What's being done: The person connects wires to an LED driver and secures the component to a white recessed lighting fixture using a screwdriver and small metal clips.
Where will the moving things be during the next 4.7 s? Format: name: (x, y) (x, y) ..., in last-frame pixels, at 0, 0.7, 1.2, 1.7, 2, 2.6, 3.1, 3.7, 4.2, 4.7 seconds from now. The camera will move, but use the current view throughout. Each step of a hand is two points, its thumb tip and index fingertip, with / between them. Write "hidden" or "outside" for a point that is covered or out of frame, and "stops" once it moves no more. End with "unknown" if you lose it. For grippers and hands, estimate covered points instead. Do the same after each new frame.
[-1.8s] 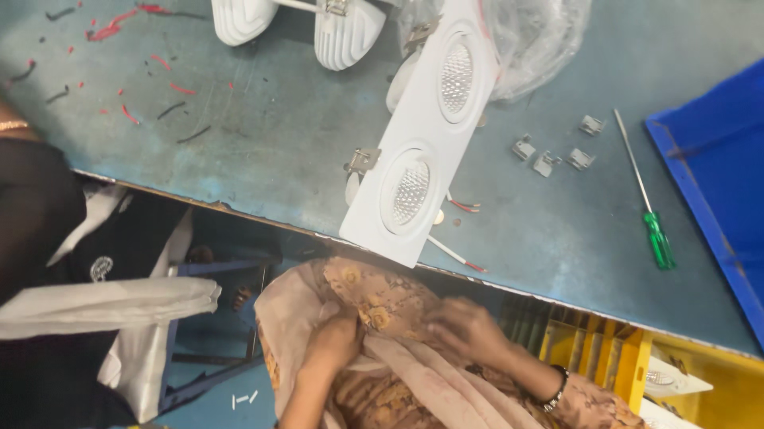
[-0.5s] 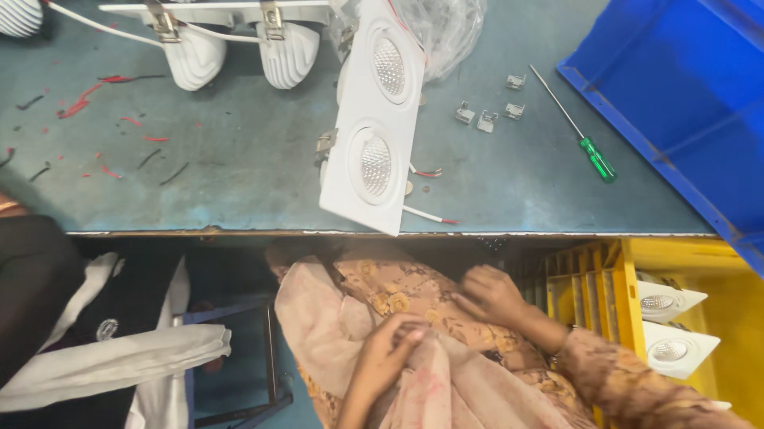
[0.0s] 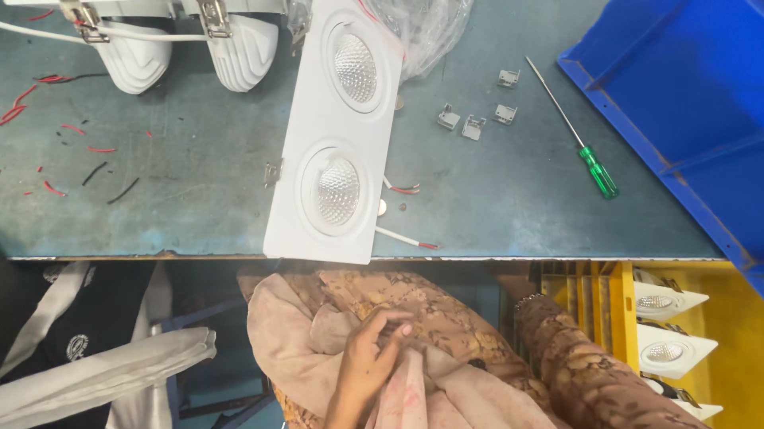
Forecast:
white twin recessed light fixture: (340, 131) (340, 131) (339, 141) (310, 149) (304, 145) (313, 130) stops
white fixture cable with red and black leads: (405, 238) (405, 238) (423, 239) (407, 230) (399, 225) (381, 215) (370, 223) (386, 223) (391, 228) (392, 234)
left hand: (405, 328)/(407, 316) (420, 277)/(421, 264) (419, 250)/(414, 243) (354, 254)/(352, 248) (357, 250)/(354, 244) (378, 223)/(375, 217) (378, 223)/(370, 217) (381, 227)/(378, 220) (384, 234)/(381, 227) (385, 239)/(382, 233)
right hand: (477, 254)/(486, 241) (470, 251)/(475, 232) (492, 323)/(488, 315) (408, 198)/(410, 156) (376, 186)/(368, 141) (393, 221)/(385, 206) (391, 214)/(390, 207) (426, 216)/(426, 225) (408, 228)/(400, 223) (419, 266)/(409, 260)

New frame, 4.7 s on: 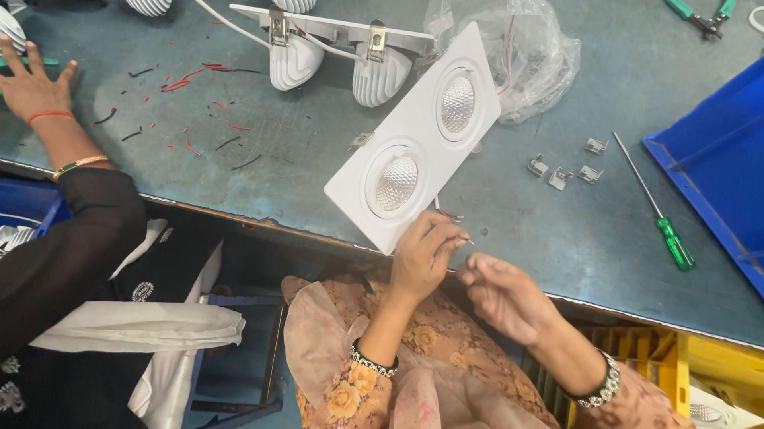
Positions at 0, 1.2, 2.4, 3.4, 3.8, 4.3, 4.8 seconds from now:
right hand: (484, 271)/(475, 265) (480, 231)/(477, 240) (475, 238)/(473, 248) (474, 246)/(476, 248) (481, 268)/(478, 279) (470, 246)/(471, 235) (476, 231)/(477, 209)

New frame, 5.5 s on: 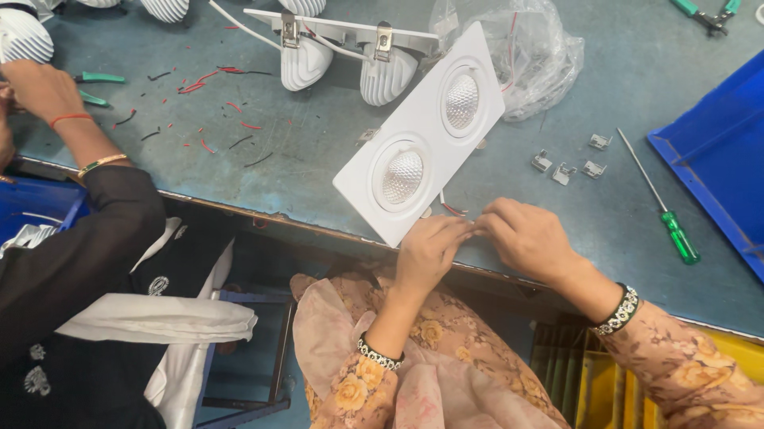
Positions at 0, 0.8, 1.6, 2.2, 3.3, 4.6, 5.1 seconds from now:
white fixture cable with red and black leads: (473, 230) (471, 236) (468, 225) (468, 228) (471, 235) (471, 220) (440, 242)
left hand: (466, 234)/(466, 226) (462, 234)/(467, 233) (463, 228)/(464, 222) (464, 232)/(462, 227) (466, 233)/(465, 230) (462, 225)/(460, 218) (436, 244)/(432, 243)
right hand: (485, 231)/(481, 225) (478, 250)/(474, 257) (482, 234)/(476, 215) (475, 233)/(481, 227) (479, 241)/(480, 231) outside outside

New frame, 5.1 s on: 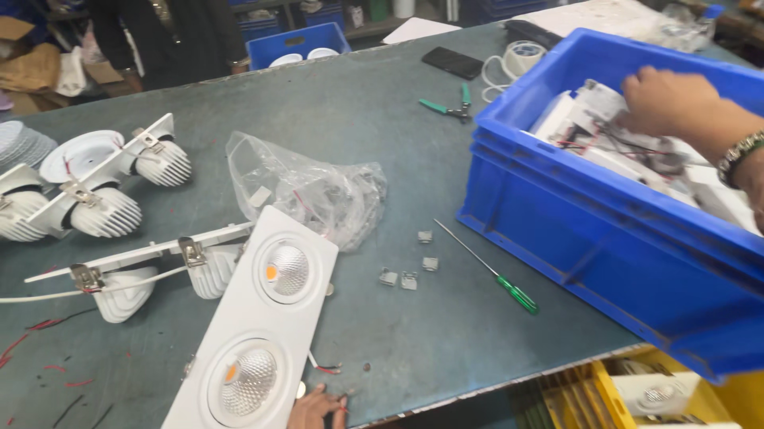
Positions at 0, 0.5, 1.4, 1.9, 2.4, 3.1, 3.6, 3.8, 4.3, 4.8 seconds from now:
white fixture cable with red and black leads: (345, 394) (344, 411) (334, 418) (328, 418) (335, 421) (339, 423) (338, 420) (335, 419) (340, 412) (337, 410)
white LED driver: hidden hidden (377, 406) (372, 406) (358, 420) (352, 419) (377, 405) stops
green-handled screwdriver: (494, 273) (494, 273) (494, 273) (494, 273) (494, 273) (494, 273) (494, 273) (494, 273) (528, 287) (581, 275)
left hand: (342, 397)/(336, 402) (338, 421)/(331, 416) (333, 422)/(326, 419) (326, 426)/(317, 422) (334, 426)/(325, 423) (337, 424)/(329, 423) (337, 424)/(329, 420) (335, 424)/(327, 421) (337, 418)/(330, 412) (334, 412)/(328, 409)

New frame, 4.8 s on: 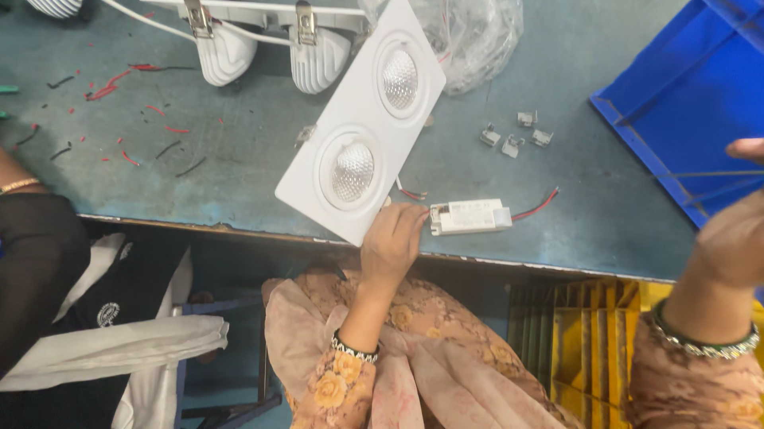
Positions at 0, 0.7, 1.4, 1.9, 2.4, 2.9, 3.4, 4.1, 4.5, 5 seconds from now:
green-handled screwdriver: (734, 174) (679, 158) (545, 150) (532, 152) (521, 151) (500, 152) (503, 151) (564, 141) (569, 174) (545, 174)
right hand: outside/(738, 170) (742, 136)/(706, 130) (673, 110)/(578, 166) (653, 115)/(567, 169) (637, 113)/(555, 167) (605, 124)/(536, 178) (607, 130)/(537, 182) (685, 112)/(596, 149) (693, 141)/(597, 177) (672, 119)/(580, 171)

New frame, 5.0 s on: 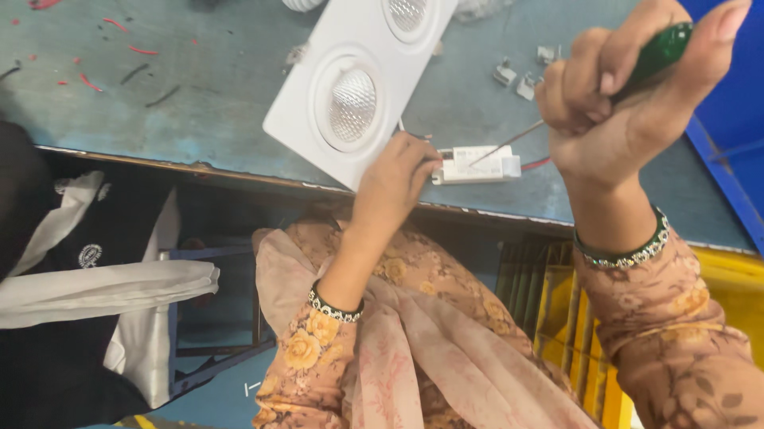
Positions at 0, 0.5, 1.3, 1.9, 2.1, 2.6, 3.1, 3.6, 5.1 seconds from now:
white LED driver: (476, 164) (476, 164) (476, 164) (476, 164) (476, 164) (472, 157) (473, 154) (472, 157) (463, 155)
green-handled screwdriver: (591, 98) (568, 89) (547, 95) (555, 105) (564, 113) (557, 120) (571, 138) (553, 105) (524, 140)
left hand: (438, 163)/(435, 155) (436, 169)/(432, 165) (438, 167)/(432, 154) (433, 182)/(430, 166) (429, 183)/(431, 165) (426, 184)/(427, 168) (422, 186)/(426, 167) (422, 189)/(424, 171) (429, 163)/(426, 154)
right hand: (749, 36)/(625, 103) (713, 18)/(595, 100) (679, 24)/(569, 100) (680, 53)/(580, 113) (699, 65)/(588, 127) (690, 69)/(578, 140) (704, 90)/(605, 134) (590, 91)/(584, 124) (461, 150)/(465, 124)

